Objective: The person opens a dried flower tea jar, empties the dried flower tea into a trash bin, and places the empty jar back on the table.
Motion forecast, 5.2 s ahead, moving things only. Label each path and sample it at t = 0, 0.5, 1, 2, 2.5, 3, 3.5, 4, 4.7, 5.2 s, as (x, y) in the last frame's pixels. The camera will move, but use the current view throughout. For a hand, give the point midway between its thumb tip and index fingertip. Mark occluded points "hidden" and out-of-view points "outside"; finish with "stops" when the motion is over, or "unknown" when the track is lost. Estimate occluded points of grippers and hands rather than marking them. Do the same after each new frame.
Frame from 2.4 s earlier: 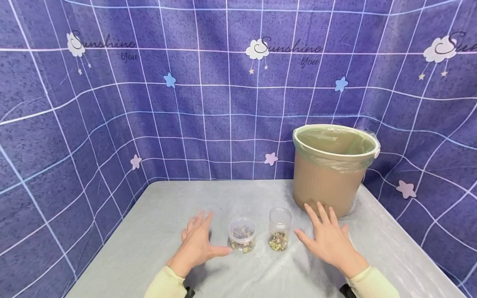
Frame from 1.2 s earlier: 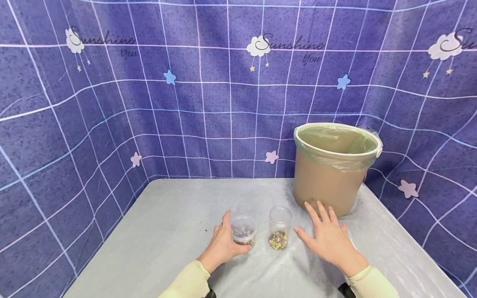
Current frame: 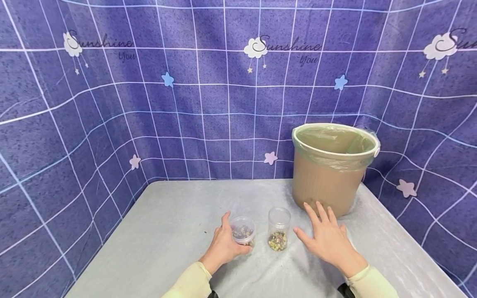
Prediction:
short wide clear jar of dried flower tea: (242, 236) (242, 235) (241, 225) (241, 187) (245, 179) (248, 177) (251, 180) (256, 182) (262, 186) (262, 189)
round translucent plastic jar lid: (241, 227) (242, 226) (242, 218) (244, 179) (251, 170) (255, 170) (259, 173) (263, 174) (271, 178) (271, 180)
left hand: (235, 230) (236, 236) (236, 226) (237, 188) (242, 179) (246, 177) (248, 180) (252, 182) (258, 185) (259, 187)

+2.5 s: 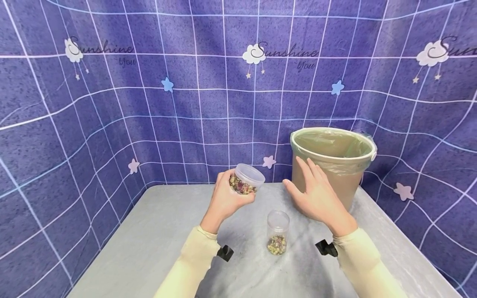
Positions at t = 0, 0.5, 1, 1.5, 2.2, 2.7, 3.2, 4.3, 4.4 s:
short wide clear jar of dried flower tea: (244, 182) (247, 181) (250, 183) (254, 186) (260, 190) stops
round translucent plastic jar lid: (250, 174) (254, 173) (257, 176) (262, 178) (269, 182) (269, 183) stops
left hand: (241, 183) (245, 181) (247, 184) (251, 185) (257, 189) (258, 190) stops
right hand: (287, 169) (279, 162) (273, 169) (266, 173) (261, 177) (259, 180) (258, 182) stops

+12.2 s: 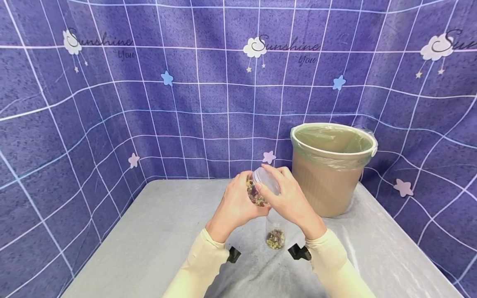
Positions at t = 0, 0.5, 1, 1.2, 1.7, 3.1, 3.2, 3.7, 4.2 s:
round translucent plastic jar lid: (267, 182) (267, 183) (266, 186) (265, 187) (265, 191) stops
left hand: (257, 192) (256, 192) (254, 195) (253, 196) stops
right hand: (254, 176) (254, 178) (254, 181) (254, 183) (254, 187) (257, 193) (257, 194) (257, 194) (259, 179)

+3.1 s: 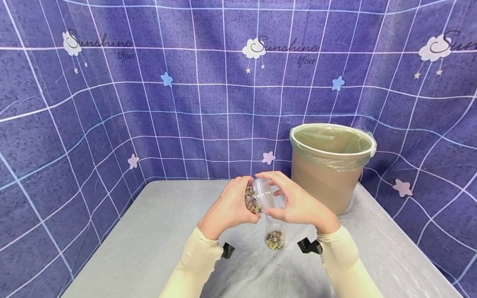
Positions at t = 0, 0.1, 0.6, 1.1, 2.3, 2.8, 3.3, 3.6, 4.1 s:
right hand: (256, 194) (257, 195) (256, 194) (259, 179) (256, 182) stops

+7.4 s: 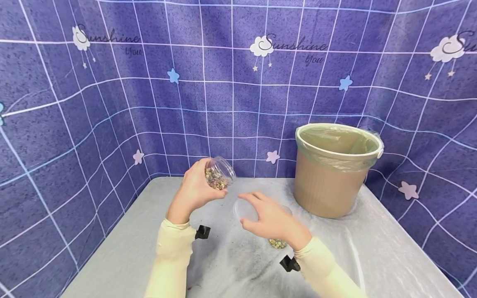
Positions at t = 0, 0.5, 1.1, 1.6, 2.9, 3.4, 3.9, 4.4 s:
round translucent plastic jar lid: (245, 213) (242, 228) (240, 240) (241, 242) (242, 243) (241, 244) (241, 244) hidden
right hand: (234, 207) (229, 222) (230, 236) (230, 240) (230, 242) (228, 240) (225, 237) (225, 230)

